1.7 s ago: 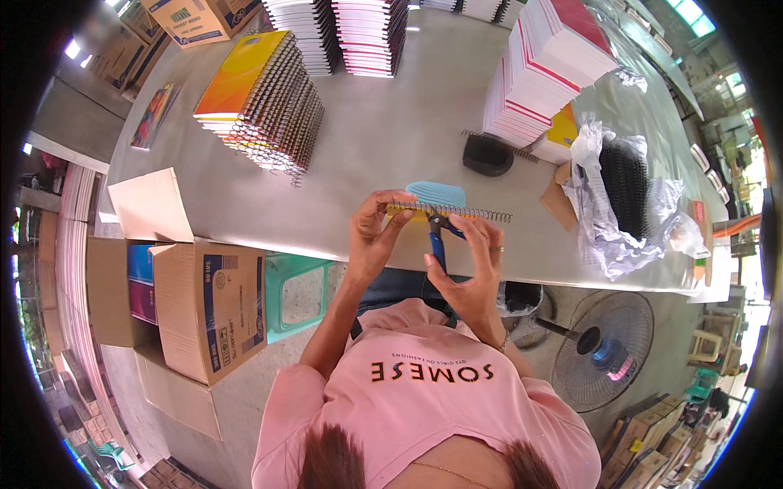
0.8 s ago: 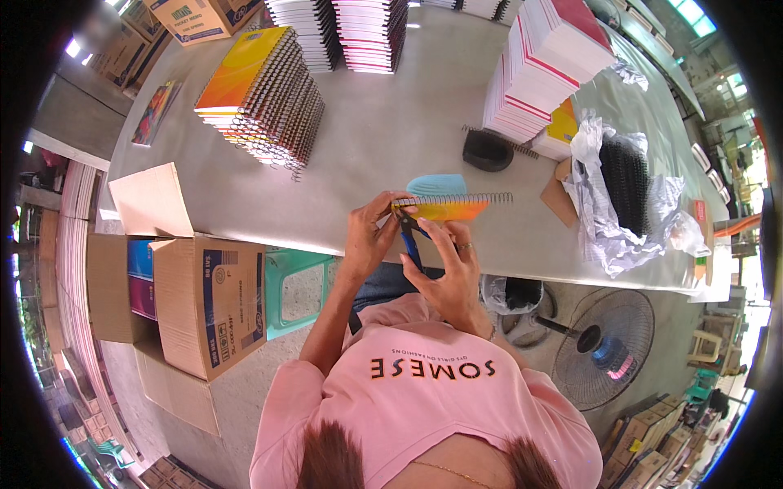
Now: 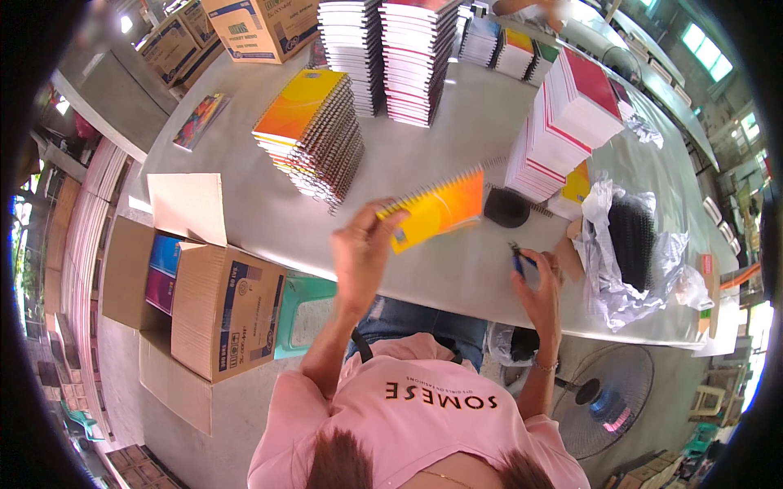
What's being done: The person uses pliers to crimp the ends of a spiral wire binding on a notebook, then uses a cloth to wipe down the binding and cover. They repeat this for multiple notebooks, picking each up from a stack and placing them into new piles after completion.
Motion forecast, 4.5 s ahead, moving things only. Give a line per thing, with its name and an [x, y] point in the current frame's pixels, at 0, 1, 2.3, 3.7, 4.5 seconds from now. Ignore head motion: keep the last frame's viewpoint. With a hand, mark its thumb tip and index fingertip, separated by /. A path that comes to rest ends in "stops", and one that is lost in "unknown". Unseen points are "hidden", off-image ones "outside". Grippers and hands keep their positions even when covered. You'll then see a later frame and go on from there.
blue-handled pliers: [519, 259] [545, 254] stops
yellow-orange notebook: [434, 210] [298, 100] stops
yellow-orange notebook: [576, 183] [576, 183] [546, 245] [428, 237] [430, 237]
black spiral wire coil: hidden hidden hidden [658, 278] [498, 249]
left hand: [397, 213]/[393, 205] [252, 117]/[245, 119] [525, 241]/[537, 222] [467, 247]/[448, 230] [468, 249]/[445, 232]
right hand: [515, 274]/[524, 253] [617, 141]/[618, 131] [592, 248]/[601, 241] [666, 269]/[676, 268] [489, 247]/[484, 234]

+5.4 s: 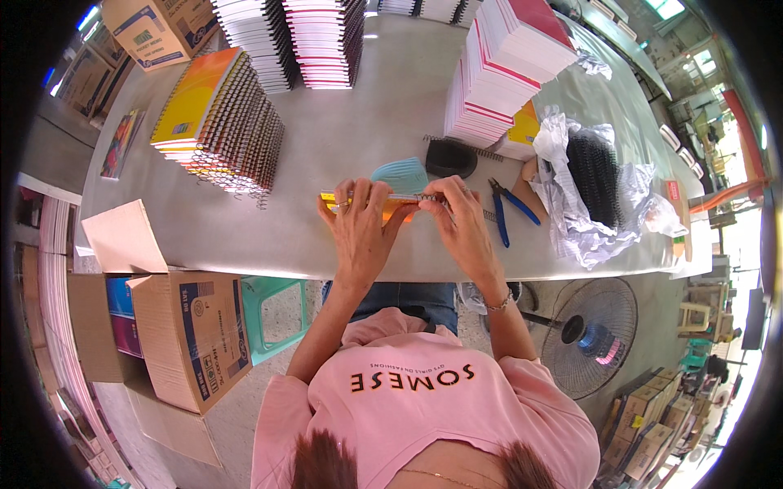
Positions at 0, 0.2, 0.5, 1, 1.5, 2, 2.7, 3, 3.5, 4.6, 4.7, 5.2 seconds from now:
teal rubber pad: [400, 175] [400, 175] [400, 175] [400, 175] [430, 215] [418, 230] [417, 234] [417, 233] [409, 235] [382, 238] [379, 236] [365, 230]
yellow-orange notebook: [371, 207] [370, 206] [370, 204] [354, 218] [361, 228] [368, 228] [367, 224] [365, 223] [368, 224] stops
black spiral wire coil: [458, 207] [457, 206] [456, 203] [431, 257] [431, 261] [428, 260] [422, 259] [412, 254] [414, 255] [403, 250] stops
left hand: [409, 208]/[387, 194] [401, 209]/[384, 189] [388, 201]/[353, 174] [373, 230]/[339, 200] [380, 242]/[341, 202] [386, 244]/[343, 196] [386, 241]/[347, 191] [386, 244]/[337, 172] [386, 248]/[339, 171] [383, 245]/[351, 179] stops
right hand: [424, 206]/[428, 194] [420, 205]/[424, 195] [419, 203]/[418, 195] [408, 190]/[430, 174] [432, 236]/[444, 216] [439, 260]/[425, 232] [423, 248]/[422, 222] [422, 249]/[421, 222] [413, 247]/[414, 222] [398, 259]/[388, 229] [397, 260]/[387, 229] [377, 254]/[373, 226]

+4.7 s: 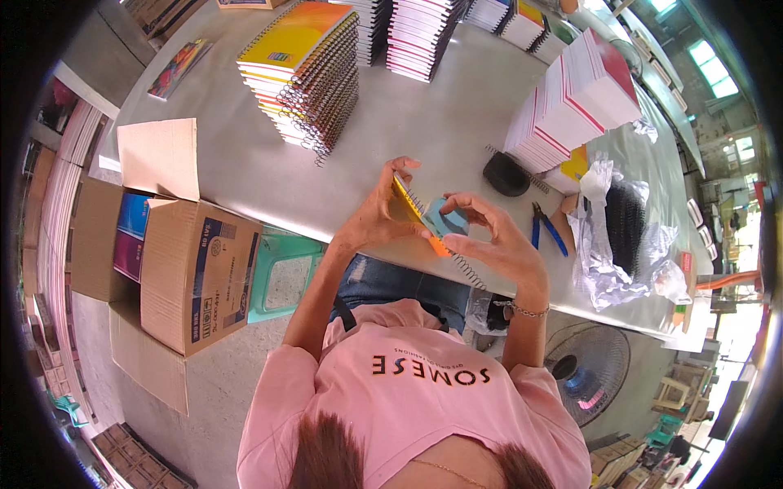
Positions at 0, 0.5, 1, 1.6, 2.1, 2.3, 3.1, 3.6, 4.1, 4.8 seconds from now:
blue-handled pliers: [542, 222] [542, 222] [540, 222] [441, 238] [422, 235] [423, 236] [535, 228] stops
teal rubber pad: [445, 219] [430, 210] [448, 183] stops
yellow-orange notebook: [420, 215] [420, 216] [442, 209] [448, 213] [448, 207] [448, 205] [305, 19] [287, 28] [288, 42] [299, 31]
black spiral wire coil: [448, 243] [445, 240] [457, 201] [460, 203] [450, 194] [449, 192] outside [315, 27] hidden hidden
left hand: [426, 238]/[414, 167] [424, 237]/[416, 167] [429, 207]/[414, 185] [421, 206]/[417, 194] [399, 213]/[411, 196] [401, 213]/[411, 196] [237, 16]/[235, 3] outside [337, 11]/[357, 18] [468, 200]/[488, 190]
right hand: [450, 248]/[444, 218] [432, 237]/[431, 211] [525, 226]/[546, 212] [433, 267]/[459, 227] [412, 261]/[437, 224] [414, 262]/[435, 228] [537, 241]/[547, 227] [577, 222]/[582, 212] [583, 180]/[583, 173] [583, 130]/[585, 125]

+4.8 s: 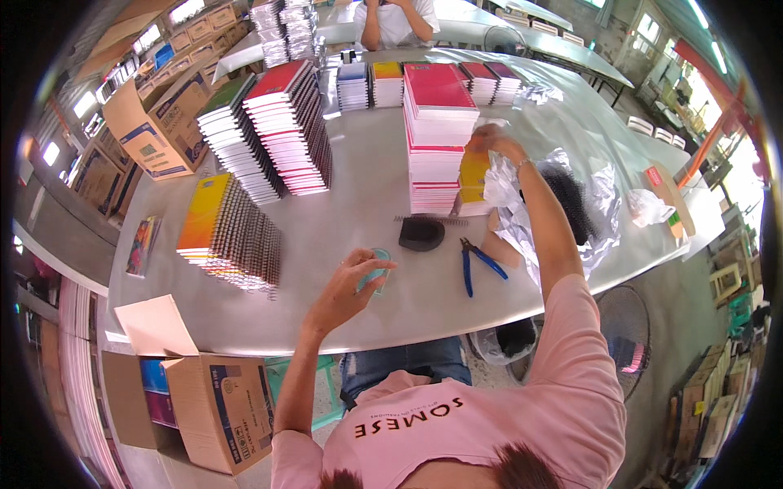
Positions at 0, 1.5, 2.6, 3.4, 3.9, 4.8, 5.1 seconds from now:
teal rubber pad: [376, 270] [376, 270] [376, 270] [376, 270] [376, 270] [383, 276] [382, 295]
yellow-orange notebook: [475, 167] [344, 310] stops
black spiral wire coil: hidden [470, 283] [402, 292] [409, 287] [403, 281] [414, 317] [401, 321]
left hand: [383, 277]/[394, 261] [346, 316]/[346, 303] [376, 307]/[350, 298] [367, 305]/[351, 296] [361, 307]/[348, 291] [363, 318]/[313, 287] [366, 319]/[311, 283]
right hand: [472, 146]/[473, 139] [468, 264]/[465, 252] [388, 298]/[384, 289] [373, 296]/[373, 286] [370, 298]/[369, 289] [402, 294]/[384, 274] [402, 313]/[383, 295]

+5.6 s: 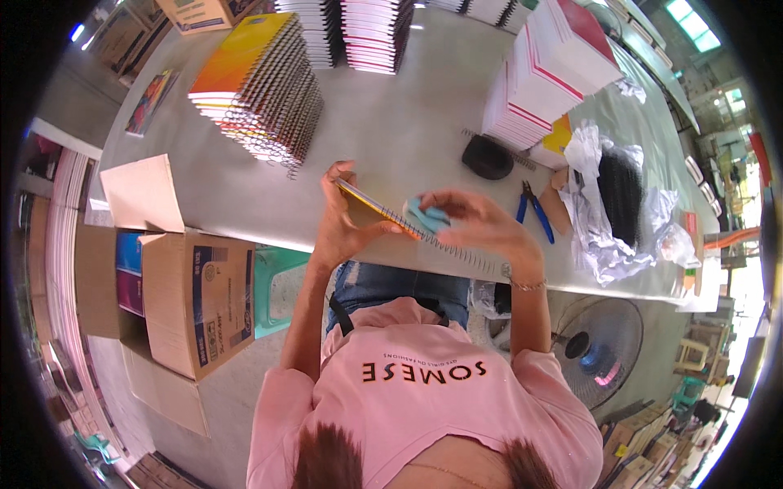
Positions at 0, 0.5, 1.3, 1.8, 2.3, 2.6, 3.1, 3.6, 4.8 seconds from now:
blue-handled pliers: [530, 204] [530, 204] [530, 204] [530, 204] [525, 204] [536, 218] [402, 242] [395, 242] [512, 209]
teal rubber pad: [427, 215] [420, 218] [406, 242] [403, 215] [427, 178] stops
yellow-orange notebook: [376, 208] [373, 214] [383, 221] [383, 213] [416, 209] [421, 212] [424, 211] [423, 211] [232, 46]
black spiral wire coil: [449, 247] [431, 252] [425, 250] [420, 241] [426, 200] [431, 201] [434, 200] [433, 200] [201, 36]
left hand: [400, 230]/[351, 164] [394, 231]/[353, 166] [396, 237]/[366, 171] [409, 242]/[371, 172] [396, 204]/[377, 187] [394, 205]/[393, 195] [388, 213]/[397, 198] [381, 220]/[397, 199] [192, 54]/[184, 59]
right hand: [437, 245]/[422, 212] [426, 242]/[418, 207] [420, 279]/[402, 235] [409, 237]/[401, 204] [500, 221]/[530, 202] [523, 230]/[550, 209] [410, 279]/[422, 227] [400, 278]/[408, 228] [517, 216]/[526, 199]

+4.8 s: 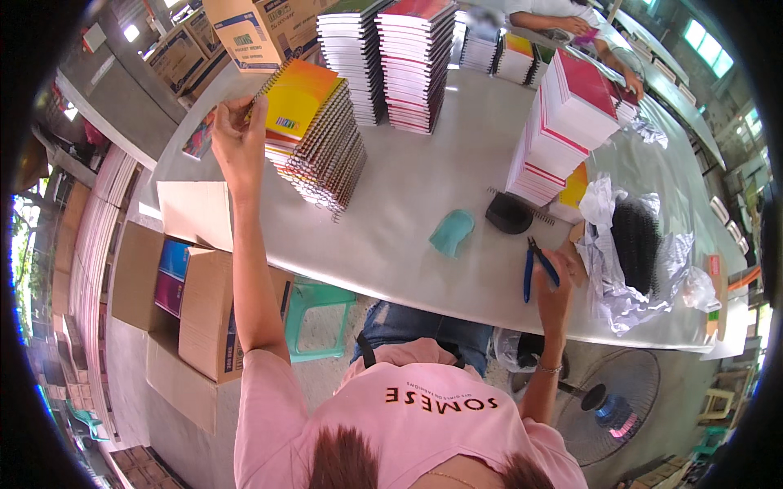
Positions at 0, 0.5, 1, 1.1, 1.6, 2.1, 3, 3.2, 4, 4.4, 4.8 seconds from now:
yellow-orange notebook: [575, 186] [575, 186] [571, 184] [583, 182] [549, 256] [413, 258] [412, 263] [414, 262] stops
black spiral wire coil: hidden hidden hidden hidden hidden [640, 266] [509, 289] [484, 271] [493, 273] [493, 270] [490, 267]
left hand: [261, 98]/[253, 100] [253, 112]/[251, 107] [288, 141]/[280, 133] [377, 188]/[375, 178] [518, 250]/[530, 230] [406, 259]/[416, 249] [448, 276]/[428, 261] [449, 276]/[430, 260] [450, 274]/[429, 252] [446, 270]/[430, 254] [430, 263]/[398, 233]
right hand: [538, 269]/[548, 252] [587, 163]/[587, 158] [571, 160]/[572, 149] [589, 150]/[592, 140] [567, 256]/[581, 239] [630, 264]/[636, 266] [516, 268]/[512, 255] [482, 276]/[479, 263] [467, 274]/[470, 263] [462, 268]/[467, 258] [454, 265]/[458, 256]

